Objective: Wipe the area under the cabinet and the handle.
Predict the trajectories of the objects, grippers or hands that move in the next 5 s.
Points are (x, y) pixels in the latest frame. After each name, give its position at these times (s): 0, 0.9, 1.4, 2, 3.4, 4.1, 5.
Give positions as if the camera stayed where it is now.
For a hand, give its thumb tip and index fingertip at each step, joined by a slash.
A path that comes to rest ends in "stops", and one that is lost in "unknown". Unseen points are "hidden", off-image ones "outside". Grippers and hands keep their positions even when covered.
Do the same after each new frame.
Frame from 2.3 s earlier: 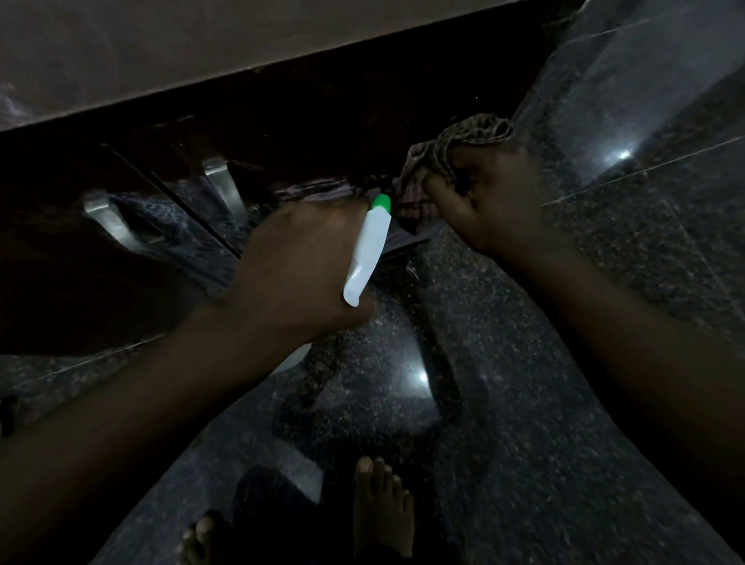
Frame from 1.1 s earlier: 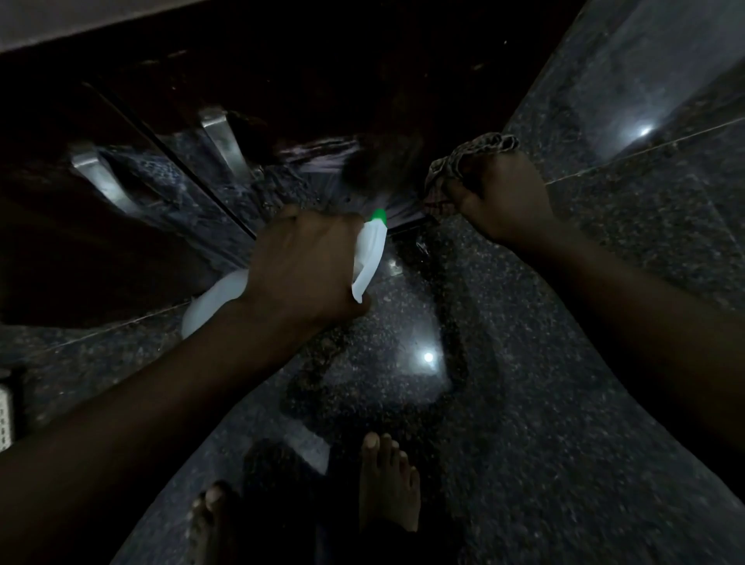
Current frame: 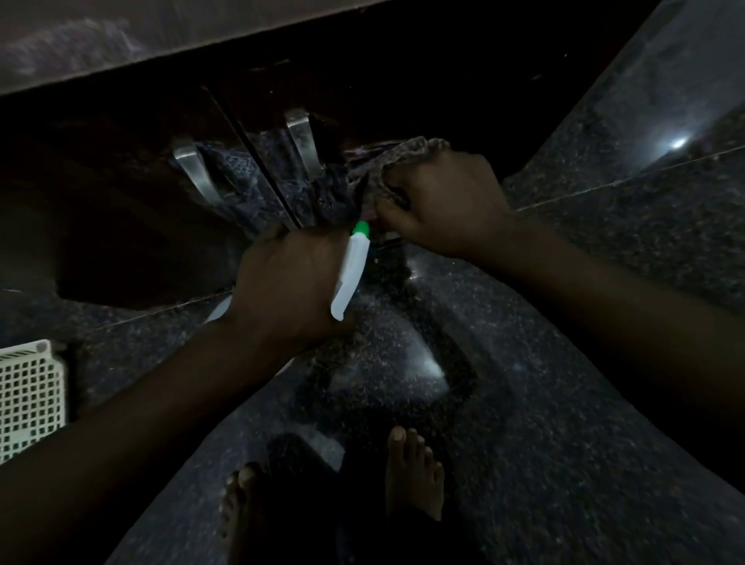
white spray bottle with green nozzle: (345, 285) (298, 303) (289, 309) (264, 317) (228, 348) (207, 352) (127, 354)
pink checkered rag: (393, 169) (360, 176) (348, 192) (330, 218) (283, 227) (232, 230) (201, 238)
left hand: (344, 278)/(338, 264) (297, 301)/(293, 279) (281, 308)/(275, 288) (258, 325)/(253, 297) (221, 343)/(217, 328) (202, 348)/(198, 327) (117, 355)/(112, 320)
right hand: (378, 195)/(411, 204) (338, 201)/(362, 206) (339, 209)/(358, 220) (318, 242)/(327, 241) (278, 240)/(298, 248) (226, 243)/(247, 252) (195, 257)/(210, 261)

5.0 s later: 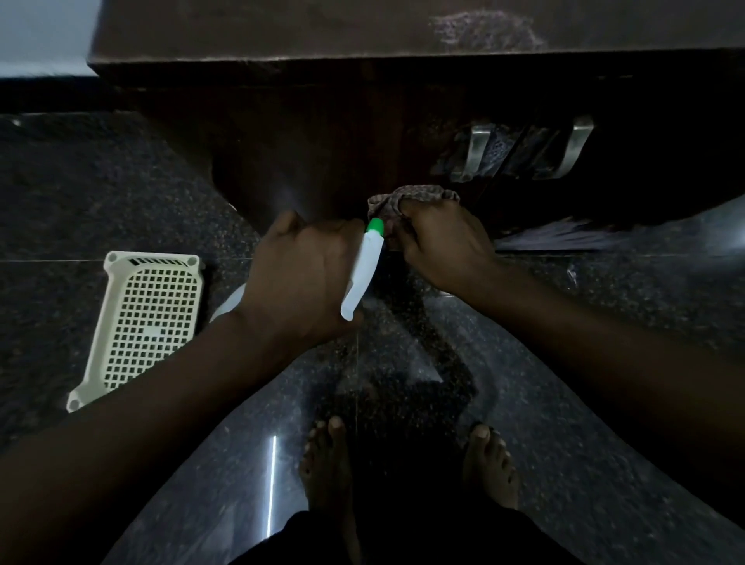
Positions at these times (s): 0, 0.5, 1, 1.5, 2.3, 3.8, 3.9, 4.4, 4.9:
white spray bottle with green nozzle: (355, 284) (347, 288) (332, 286) (329, 286) (370, 267) (395, 258) (394, 260) (397, 255) (435, 269)
pink checkered rag: (405, 204) (397, 185) (395, 173) (396, 172) (498, 174) (522, 159) (526, 157) (506, 184) (502, 212)
left hand: (343, 283)/(355, 253) (338, 269)/(351, 252) (330, 263)/(344, 241) (321, 276)/(324, 260) (370, 252)/(366, 238) (388, 254)/(395, 230) (386, 258)/(395, 232) (391, 253)/(398, 229) (439, 247)/(432, 241)
right hand: (396, 219)/(402, 226) (396, 199)/(406, 212) (377, 191)/(384, 202) (385, 193)/(394, 205) (498, 180)/(500, 174) (489, 177)/(521, 150) (474, 167)/(531, 138) (465, 199)/(515, 170) (474, 228)/(503, 204)

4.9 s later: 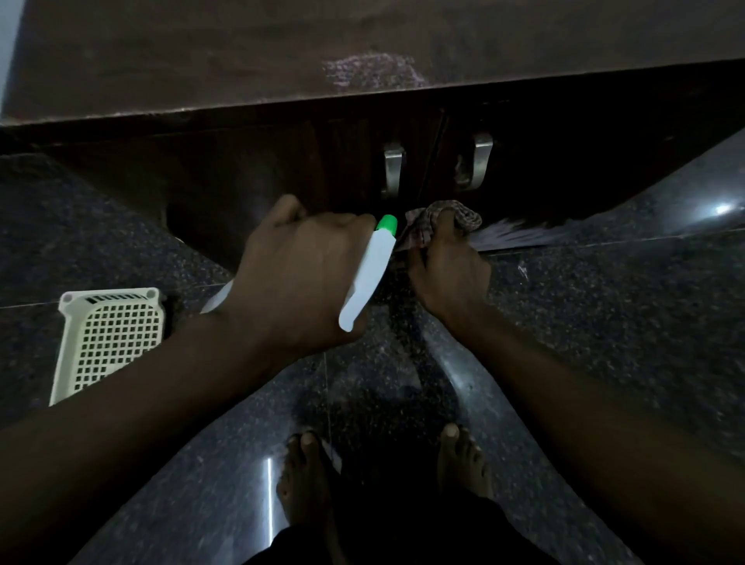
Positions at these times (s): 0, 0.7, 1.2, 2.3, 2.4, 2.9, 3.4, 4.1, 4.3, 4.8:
white spray bottle with green nozzle: (360, 287) (374, 291) (358, 299) (373, 320) (382, 318) (415, 303) (447, 291) (474, 286) (484, 298) (488, 293)
pink checkered rag: (438, 221) (436, 201) (436, 190) (410, 240) (439, 243) (443, 241) (461, 237) (493, 242) (497, 244) (537, 237)
left hand: (361, 267)/(355, 261) (369, 278)/(372, 265) (357, 282)/(353, 274) (363, 317)/(371, 296) (371, 313)/(380, 295) (408, 288)/(414, 279) (436, 283)/(445, 266) (482, 263)/(464, 272) (481, 286)/(480, 283) (495, 272)/(483, 277)
right hand: (414, 239)/(439, 214) (400, 228)/(428, 198) (404, 219)/(416, 192) (400, 261)/(394, 245) (433, 259)/(430, 243) (432, 265)/(429, 247) (444, 268)/(439, 258) (478, 262)/(473, 254) (482, 269)/(476, 264) (524, 250)/(522, 240)

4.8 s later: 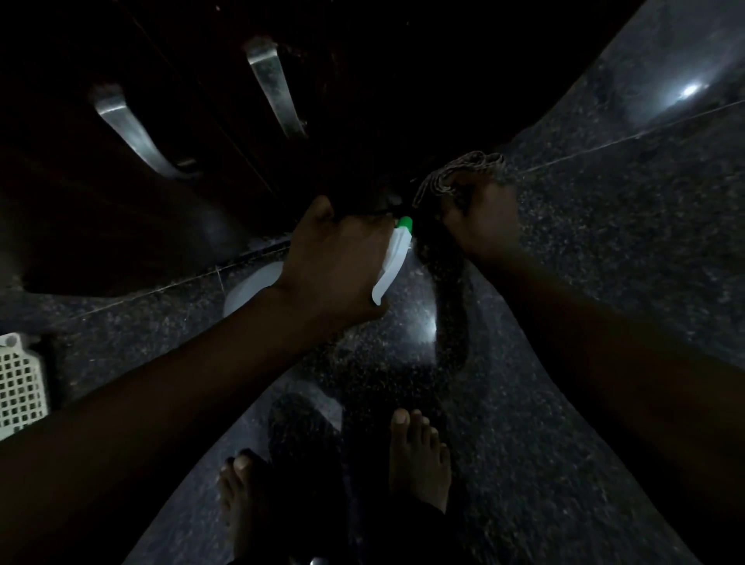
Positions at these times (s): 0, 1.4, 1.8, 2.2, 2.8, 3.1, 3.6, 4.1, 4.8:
white spray bottle with green nozzle: (384, 271) (416, 250) (433, 243) (434, 244) (442, 234) (423, 226) (324, 276) (285, 302) (248, 339)
pink checkered rag: (458, 175) (470, 171) (511, 148) (499, 161) (512, 140) (484, 92) (368, 169) (319, 197) (320, 227)
left hand: (382, 244)/(378, 249) (408, 244)/(410, 227) (420, 245)/(423, 222) (423, 247)/(427, 221) (429, 239)/(438, 208) (420, 210)/(414, 209) (307, 274)/(311, 256) (276, 280)/(273, 281) (244, 347)/(235, 338)
right hand: (444, 195)/(442, 181) (456, 194)/(466, 194) (499, 164)/(517, 181) (490, 186)/(505, 187) (499, 166)/(503, 166) (479, 130)/(474, 141) (366, 198)/(359, 191) (315, 227)/(308, 223) (316, 244)/(313, 225)

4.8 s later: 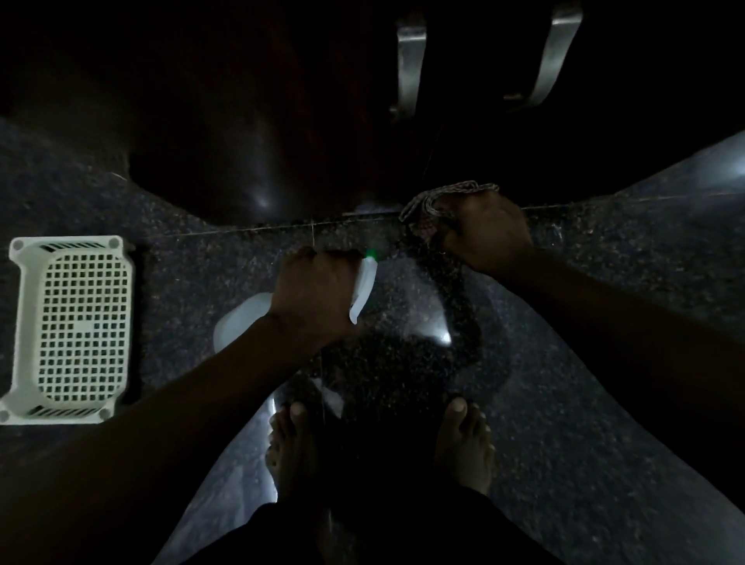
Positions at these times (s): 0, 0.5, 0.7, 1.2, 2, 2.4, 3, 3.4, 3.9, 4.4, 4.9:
white spray bottle with green nozzle: (356, 295) (336, 298) (327, 293) (331, 271) (329, 242) (315, 242) (335, 262) (319, 256) (319, 249) (356, 252) (384, 239)
pink checkered rag: (439, 205) (344, 212) (363, 209) (410, 174) (429, 176) (451, 154) (434, 114) (372, 108) (369, 115) (437, 142) (471, 128)
left hand: (351, 302)/(343, 291) (319, 318)/(321, 284) (316, 295)/(321, 276) (333, 255)/(334, 239) (330, 223)/(321, 220) (305, 236)/(303, 213) (317, 240)/(326, 210) (301, 249)/(311, 207) (300, 238)/(313, 202) (331, 245)/(346, 215) (360, 248)/(384, 197)
right hand: (433, 221)/(430, 202) (350, 231)/(343, 227) (364, 223)/(360, 213) (421, 180)/(411, 176) (426, 158)/(451, 205) (457, 147)/(483, 199) (429, 119)/(446, 180) (387, 111)/(392, 122) (387, 135)/(379, 153) (456, 106)/(438, 131) (452, 117)/(453, 130)

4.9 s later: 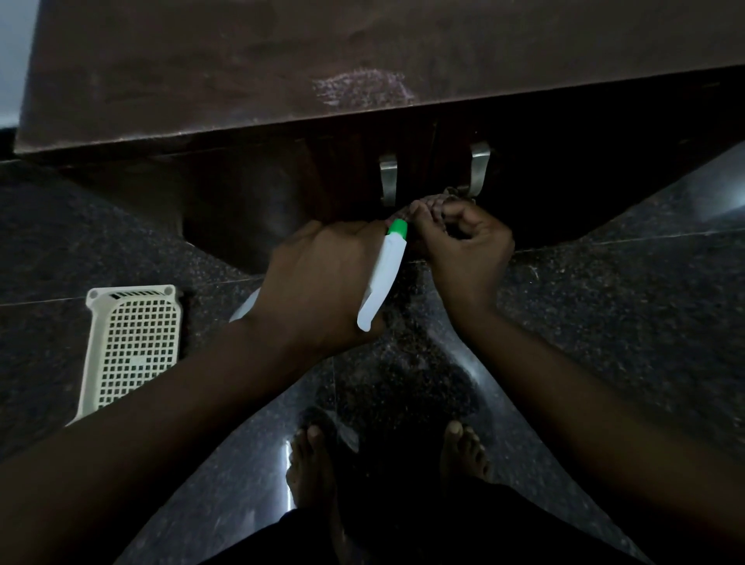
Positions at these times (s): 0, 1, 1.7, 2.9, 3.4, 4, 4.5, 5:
white spray bottle with green nozzle: (375, 288) (424, 288) (408, 292) (406, 280) (331, 257) (196, 288) (76, 295) (10, 334)
pink checkered rag: (434, 211) (483, 209) (462, 210) (470, 173) (452, 159) (342, 109) (269, 117) (129, 130)
left hand: (360, 294)/(373, 262) (418, 281)/(408, 269) (399, 282)/(407, 265) (403, 270)/(401, 258) (317, 264)/(317, 232) (188, 277)/(168, 254) (86, 297)/(54, 264) (35, 334)/outside
right hand: (421, 204)/(423, 212) (492, 200)/(496, 219) (454, 210)/(462, 219) (483, 144)/(488, 155) (469, 106)/(477, 123) (289, 85)/(314, 76) (200, 153)/(248, 86) (112, 183)/(70, 100)

